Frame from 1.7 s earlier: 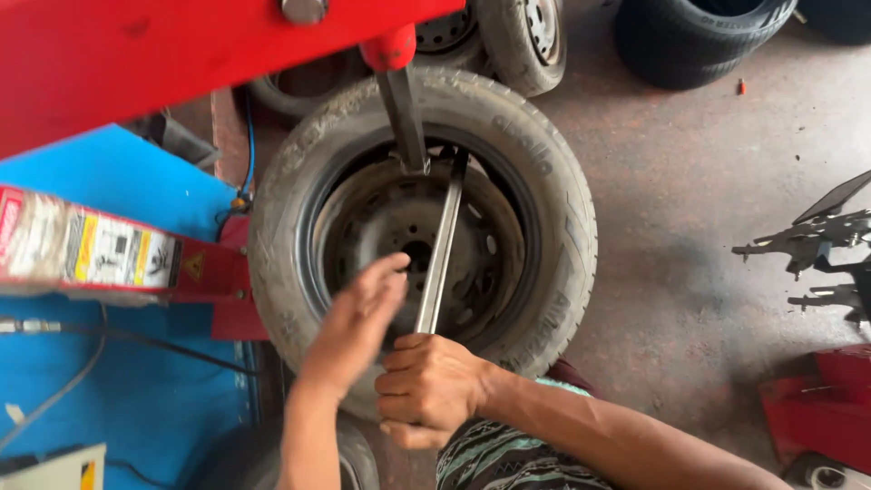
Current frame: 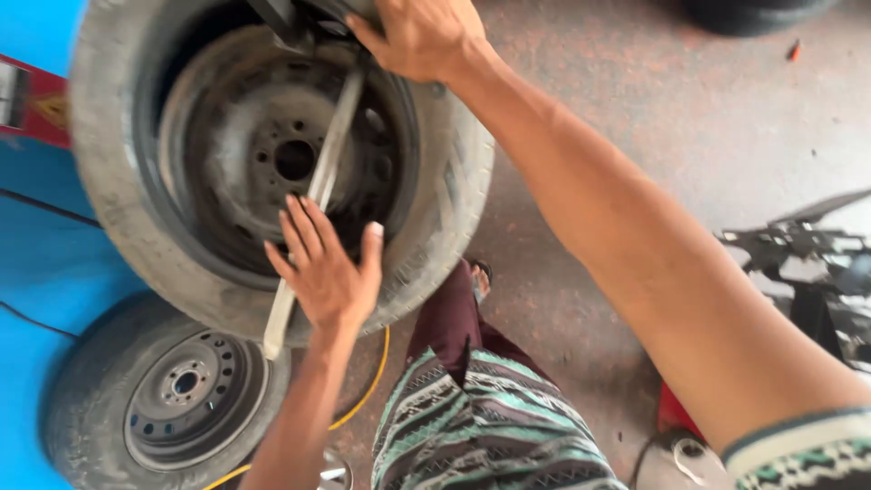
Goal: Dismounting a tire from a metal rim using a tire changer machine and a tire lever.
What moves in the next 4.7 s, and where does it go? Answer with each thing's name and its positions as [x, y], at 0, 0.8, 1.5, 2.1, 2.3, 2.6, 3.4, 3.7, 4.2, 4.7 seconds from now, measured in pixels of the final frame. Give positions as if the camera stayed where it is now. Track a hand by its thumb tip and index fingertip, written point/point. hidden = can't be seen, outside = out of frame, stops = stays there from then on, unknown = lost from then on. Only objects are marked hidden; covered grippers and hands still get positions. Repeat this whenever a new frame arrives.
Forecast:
long metal tire lever: [316, 204] [304, 211] [298, 208] [289, 208] [283, 206] [274, 202] [257, 193] [253, 185] [236, 174] [238, 158]
grey steel wheel rim: [293, 159] [283, 157] [303, 154] [306, 154] [307, 153] [307, 150] [306, 148] [310, 148] [306, 151] [321, 155]
left hand: [374, 226]/[303, 197] [331, 251]/[273, 209] [304, 254]/[268, 202] [287, 252]/[255, 196] [280, 250]/[252, 193] [270, 246]/[245, 189] [237, 233]/[212, 175] [211, 213]/[184, 156] [134, 171]/[111, 129] [246, 156]/[191, 129]

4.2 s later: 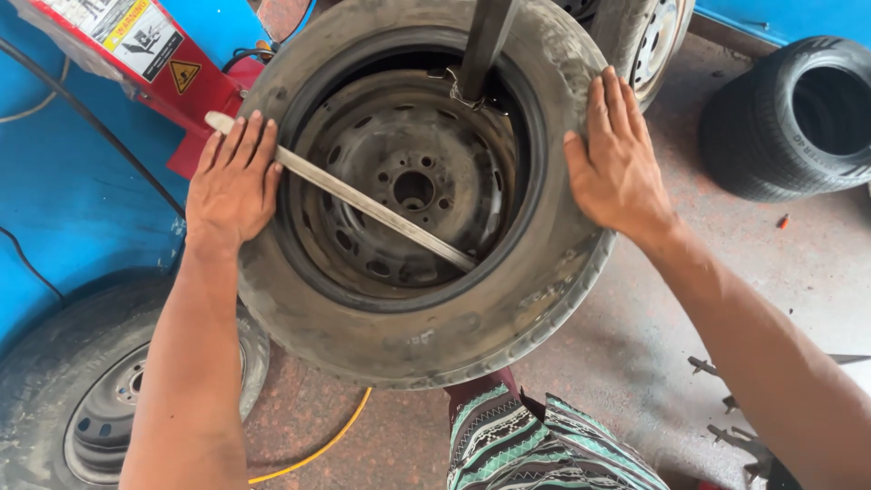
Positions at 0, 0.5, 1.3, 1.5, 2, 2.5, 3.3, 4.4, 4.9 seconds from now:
worn grey tire: [425, 180] [421, 185] [402, 227] [407, 227] [429, 216] [461, 192] [476, 155] [395, 172] hidden
long metal tire lever: [340, 191] [344, 177] [339, 165] [339, 165] [339, 165] [339, 165] [401, 91] [503, 230] [470, 240]
grey steel wheel rim: [412, 189] [418, 195] [409, 224] stops
left hand: [277, 165]/[271, 121] [375, 181]/[333, 142] [502, 294]/[455, 299] [504, 291]/[447, 317] [516, 234]/[468, 292] [564, 231]/[531, 279] [564, 221]/[533, 268] [415, 319]/[415, 294] unknown
right hand: [570, 137]/[604, 80] [554, 114]/[582, 52] [524, 241]/[545, 174] [536, 251]/[539, 188] [543, 145]/[525, 105] [524, 48]/[503, 18] outside [560, 237]/[553, 232] [500, 234]/[495, 235]

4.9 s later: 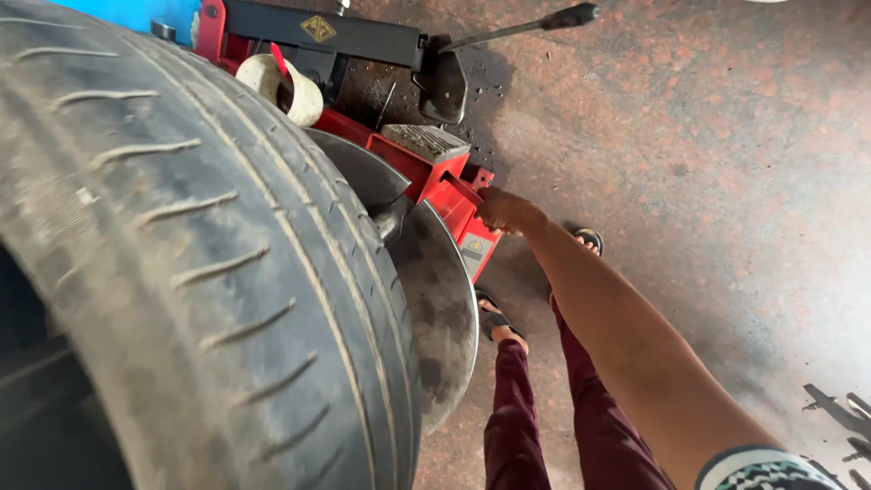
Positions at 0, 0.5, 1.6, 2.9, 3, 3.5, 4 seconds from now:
right hand: [475, 214]/[472, 211] [496, 222]/[490, 220] unknown

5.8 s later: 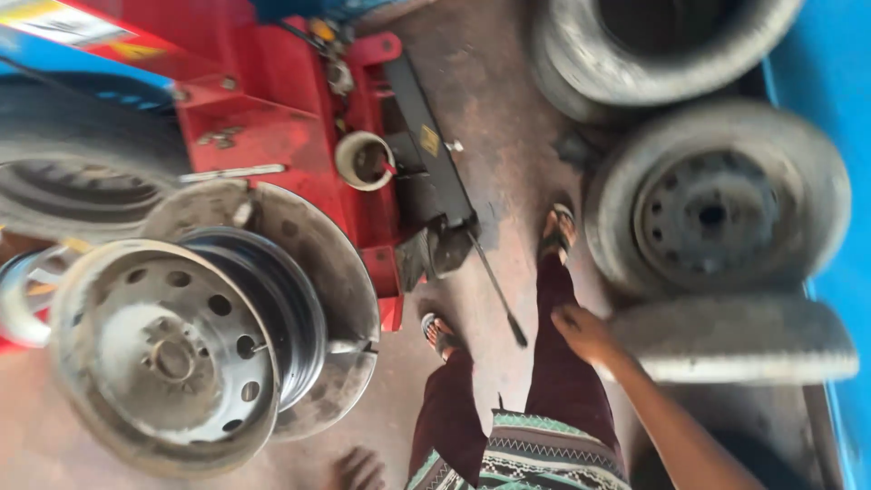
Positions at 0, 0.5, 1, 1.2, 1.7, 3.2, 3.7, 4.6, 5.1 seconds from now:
reddish sandpaper piece with green backing: hidden hidden hidden hidden hidden outside outside [567, 484] [391, 445]
right hand: [555, 311]/[559, 310] [503, 381]/[510, 376] [538, 416]/[541, 408] [540, 405]/[544, 400] [493, 347]/[490, 344] [700, 476]/[697, 455] outside outside [364, 474]/[368, 457]

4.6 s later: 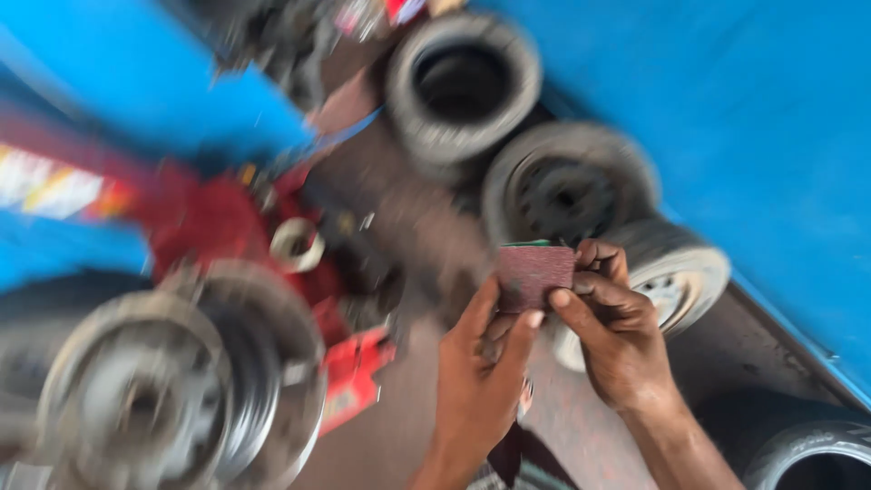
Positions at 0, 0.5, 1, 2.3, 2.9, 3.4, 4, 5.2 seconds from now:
grey steel wheel rim: [152, 395] [152, 395] [176, 361] [194, 383] [193, 369] [178, 345] [178, 321] [169, 334]
reddish sandpaper piece with green backing: [535, 276] [414, 394] [338, 348] [300, 259] [338, 330] [341, 301] [321, 389] [318, 275]
round metal turntable: [245, 367] [245, 367] [245, 367] [300, 305] [302, 292] [305, 300] [309, 300] [294, 302]
left hand: [530, 315]/[515, 277] [338, 463]/[329, 442] [149, 295]/[135, 274] [174, 286]/[169, 273] [167, 281]/[165, 267] [159, 273]/[159, 259] [158, 269]/[160, 253] [149, 274]/[155, 260]
right hand: [559, 302]/[556, 297] [388, 400]/[388, 392] [308, 348]/[328, 333] [281, 273]/[289, 266] [307, 312]/[317, 306] [319, 309]/[331, 311] [307, 366]/[326, 363] [297, 297]/[312, 287]

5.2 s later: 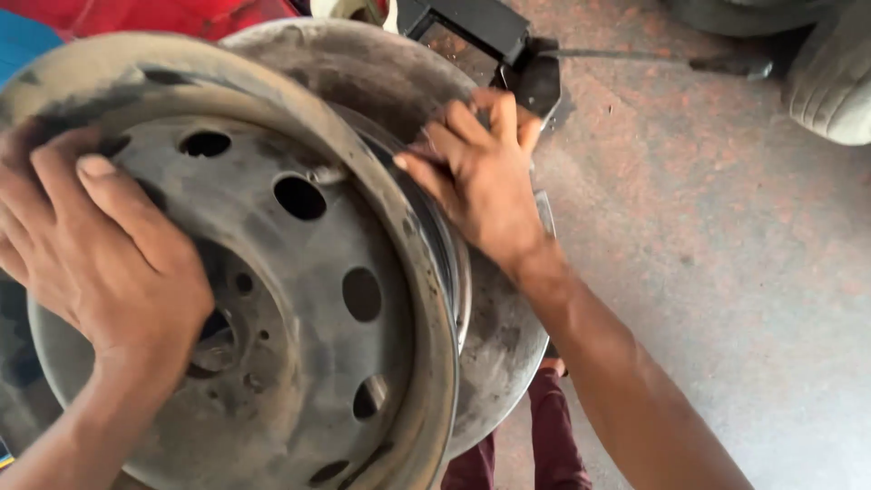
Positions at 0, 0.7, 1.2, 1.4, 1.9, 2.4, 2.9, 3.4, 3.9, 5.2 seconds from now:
grey steel wheel rim: [218, 313] [206, 315] [203, 300] [197, 296] [207, 285] [212, 273] [194, 285] [207, 279] [196, 273] [174, 258]
reddish sandpaper piece with green backing: [429, 147] [382, 118] [489, 306] [487, 272] [445, 397] [491, 268] [470, 360] [492, 308] [475, 341] [427, 150]
round metal turntable: [374, 218] [360, 203] [389, 207] [394, 221] [402, 245] [402, 249] [393, 243] [401, 234] [392, 220] [349, 208]
left hand: [95, 203]/[99, 171] [100, 199]/[93, 167] [66, 173]/[66, 132] [69, 179]/[90, 134] [102, 152]/[118, 108] [132, 156]/[141, 121] [117, 149]/[134, 110] [113, 150]/[130, 108] [114, 145]/[126, 102] [194, 141]/[197, 81]
right hand: [424, 188]/[447, 161] [382, 152]/[401, 139] [462, 265]/[491, 252] [466, 281]/[507, 269] [452, 369]/[487, 363] [471, 278]/[506, 273] [460, 325]/[496, 315] [468, 295]/[497, 288] [463, 299]/[497, 286] [407, 179]/[435, 168]

